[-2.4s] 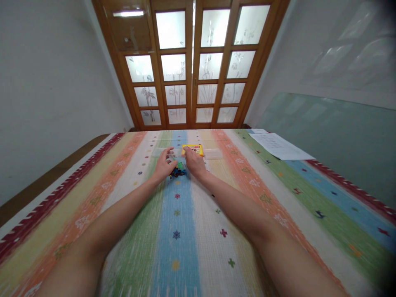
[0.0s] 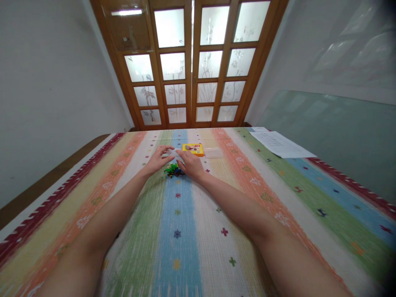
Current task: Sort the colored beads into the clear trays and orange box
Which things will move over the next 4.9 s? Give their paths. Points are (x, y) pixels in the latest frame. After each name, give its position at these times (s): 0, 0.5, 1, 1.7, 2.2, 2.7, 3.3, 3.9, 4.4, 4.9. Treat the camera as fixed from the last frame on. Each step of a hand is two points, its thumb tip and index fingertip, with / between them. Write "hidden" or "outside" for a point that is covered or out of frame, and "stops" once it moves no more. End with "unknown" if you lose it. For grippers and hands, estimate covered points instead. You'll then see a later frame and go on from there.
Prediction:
yellow-orange hinged box: (193, 149) (193, 149) (193, 149) (183, 148) (167, 147) stops
small clear plastic box: (172, 154) (151, 146) (151, 150) (143, 150) (131, 149) (127, 148) (134, 147) stops
long clear plastic box: (168, 152) (168, 152) (168, 152) (159, 150) (145, 149) (142, 147) (146, 148) stops
flat clear plastic box: (213, 153) (213, 149) (211, 151) (201, 149) (185, 147) stops
pile of colored beads: (174, 170) (174, 170) (174, 170) (174, 170) (174, 170) (174, 170) (181, 169) (182, 170) (183, 165) (168, 165)
left hand: (174, 157)/(174, 149) (158, 148)/(155, 144) (158, 154)/(157, 147) (152, 154)/(149, 146) (137, 154)/(134, 145) (133, 152)/(127, 144) (185, 175)/(183, 160) (192, 183)/(190, 168) (190, 165)/(188, 165) (173, 161)/(173, 163)
right hand: (177, 161)/(175, 152) (206, 148)/(205, 147) (211, 156)/(209, 150) (200, 153)/(198, 147) (183, 152)/(182, 147) (182, 152)/(180, 145) (189, 170)/(184, 165) (196, 162)/(193, 161) stops

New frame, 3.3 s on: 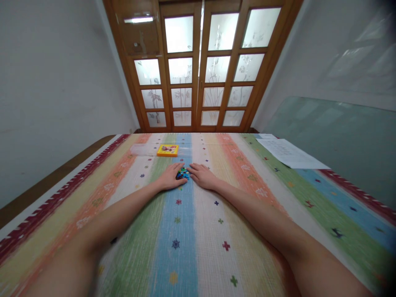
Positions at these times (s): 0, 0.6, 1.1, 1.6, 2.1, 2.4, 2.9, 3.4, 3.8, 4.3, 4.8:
pile of colored beads: (183, 174) (184, 176) (186, 170) (170, 169) (151, 168) (148, 167) (147, 169) (148, 168) (145, 170) stops
left hand: (187, 181)/(186, 165) (194, 189)/(192, 173) (193, 170)/(191, 170) (176, 166)/(175, 167) (158, 165)/(157, 167) (156, 164)/(154, 164) (155, 165)/(154, 166) (157, 167)/(156, 165) (181, 173)/(181, 169) (192, 182)/(190, 168) (191, 185)/(191, 170)
right hand: (191, 176)/(186, 170) (199, 168)/(196, 167) (198, 168)/(195, 168) (198, 169)/(195, 168) (199, 169)/(196, 168) (198, 170)/(196, 168) (198, 170)/(196, 168) (198, 170)/(196, 168) (197, 170)/(197, 170) (194, 182)/(195, 169) (194, 183)/(194, 169)

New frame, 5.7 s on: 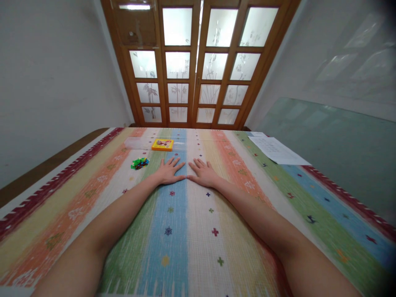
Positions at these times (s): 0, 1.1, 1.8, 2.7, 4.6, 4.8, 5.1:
yellow-orange hinged box: (163, 144) (163, 144) (163, 144) (163, 144) (173, 146) (185, 146) (197, 148)
small clear plastic box: (132, 143) (132, 143) (132, 143) (132, 143) (141, 144) (149, 145) (161, 146)
long clear plastic box: (144, 144) (144, 144) (144, 144) (144, 144) (153, 145) (163, 146) (174, 147)
flat clear plastic box: (181, 146) (181, 146) (181, 146) (181, 146) (191, 148) (202, 147) (216, 149)

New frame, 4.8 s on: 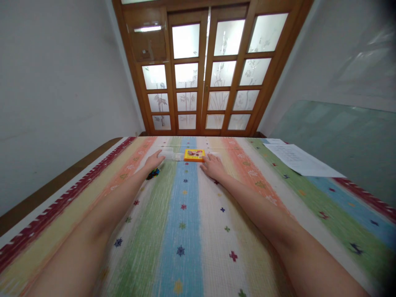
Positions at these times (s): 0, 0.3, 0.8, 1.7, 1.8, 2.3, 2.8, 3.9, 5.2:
yellow-orange hinged box: (195, 155) (208, 158) stops
small clear plastic box: (160, 154) (171, 156) (166, 155) (159, 155) stops
long clear plastic box: (173, 155) (184, 157) stops
flat clear plastic box: (213, 157) (228, 159) (228, 159) (229, 159) (229, 159) (229, 161) (208, 167) (205, 170) (207, 164)
left hand: (164, 157)/(161, 151) (174, 159)/(172, 153) (169, 157)/(166, 154) (157, 162)/(159, 153) (159, 160)/(162, 152) (200, 170)/(204, 165) (203, 171)/(202, 159) (205, 173)/(201, 160) (202, 172)/(198, 156)
right hand: (202, 165)/(203, 157) (216, 167)/(216, 160) (215, 168)/(216, 160) (222, 162)/(222, 157) (227, 160)/(227, 154) (227, 166)/(229, 160) (214, 170)/(214, 162) (209, 170)/(206, 168) (215, 168)/(211, 167)

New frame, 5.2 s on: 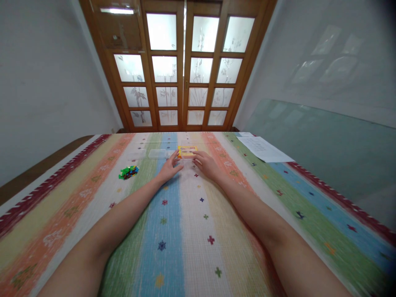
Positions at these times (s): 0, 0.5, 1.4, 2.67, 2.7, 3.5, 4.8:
flat clear plastic box: (187, 158) (209, 152) (206, 150) stops
left hand: (183, 166)/(179, 150) (182, 169)/(185, 160) (183, 172)/(186, 166) (185, 173)/(185, 166) (185, 173)/(185, 166) (187, 173)/(186, 164) (164, 156)/(166, 153)
right hand: (194, 161)/(191, 160) (212, 159)/(210, 159) (192, 156)/(186, 151) (197, 142)/(195, 142) (197, 143)/(195, 144) (203, 159)/(201, 160) (179, 159)/(178, 156)

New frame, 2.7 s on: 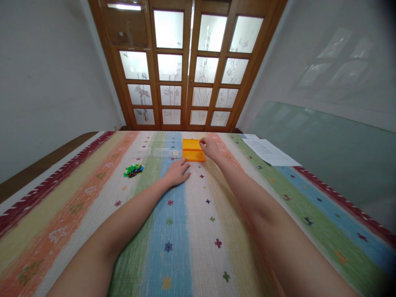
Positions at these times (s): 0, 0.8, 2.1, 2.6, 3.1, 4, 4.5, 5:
left hand: (190, 173)/(190, 166) (192, 173)/(191, 164) (170, 156)/(171, 152) (171, 155)/(170, 148) (173, 154)/(169, 148) (171, 155)/(171, 146) (168, 153)/(169, 146) (164, 159)/(163, 151)
right hand: (203, 144)/(200, 144) (209, 160)/(206, 161) (184, 159)/(183, 155) (177, 156)/(176, 150) (174, 156)/(173, 154) (176, 156)/(175, 154) (178, 155)/(178, 156) (180, 157)/(179, 158)

